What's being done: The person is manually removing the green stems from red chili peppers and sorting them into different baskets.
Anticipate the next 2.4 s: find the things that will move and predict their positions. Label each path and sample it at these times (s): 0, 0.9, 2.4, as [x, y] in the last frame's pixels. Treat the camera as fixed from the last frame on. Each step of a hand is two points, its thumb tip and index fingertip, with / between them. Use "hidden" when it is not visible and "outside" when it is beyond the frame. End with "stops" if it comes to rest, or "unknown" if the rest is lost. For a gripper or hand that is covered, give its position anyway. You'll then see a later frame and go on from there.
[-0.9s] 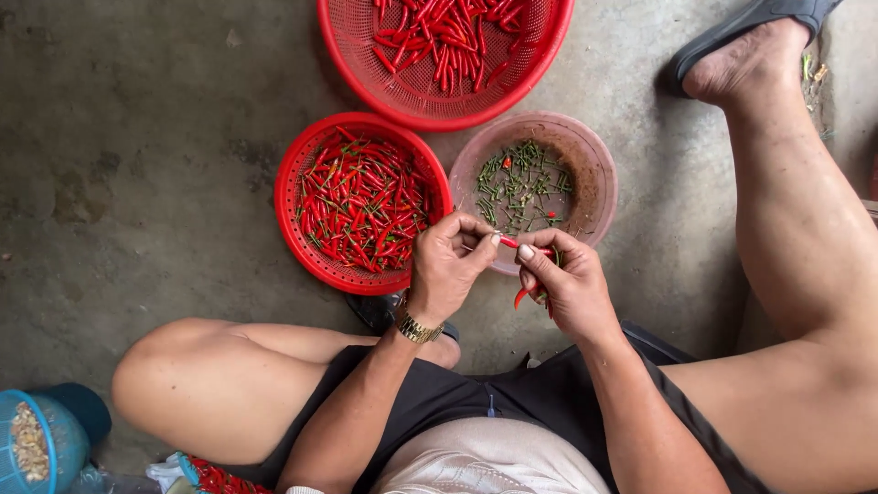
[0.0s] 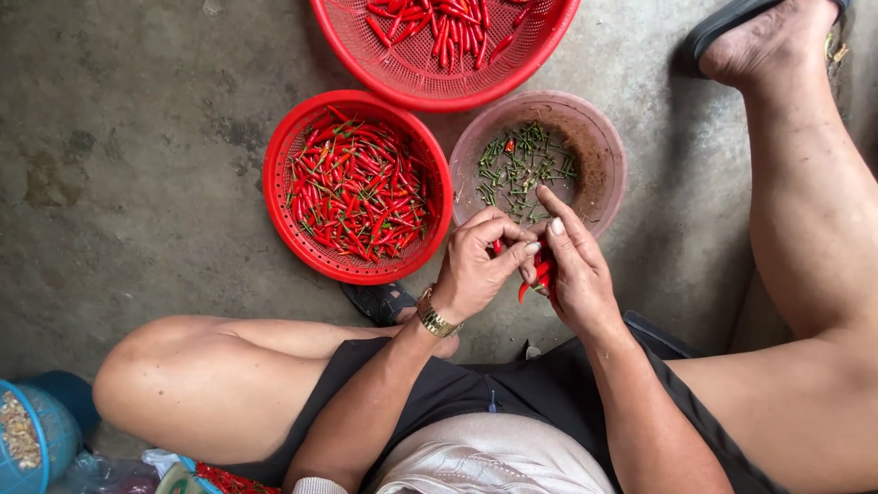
small bunch of red chili peppers: [540, 274] [549, 289] [507, 205]
left hand: [534, 248]/[534, 241] [519, 228]/[522, 224] [504, 183]/[499, 200]
right hand: [555, 220]/[539, 185] [544, 226]/[532, 249] [535, 238]/[525, 246]

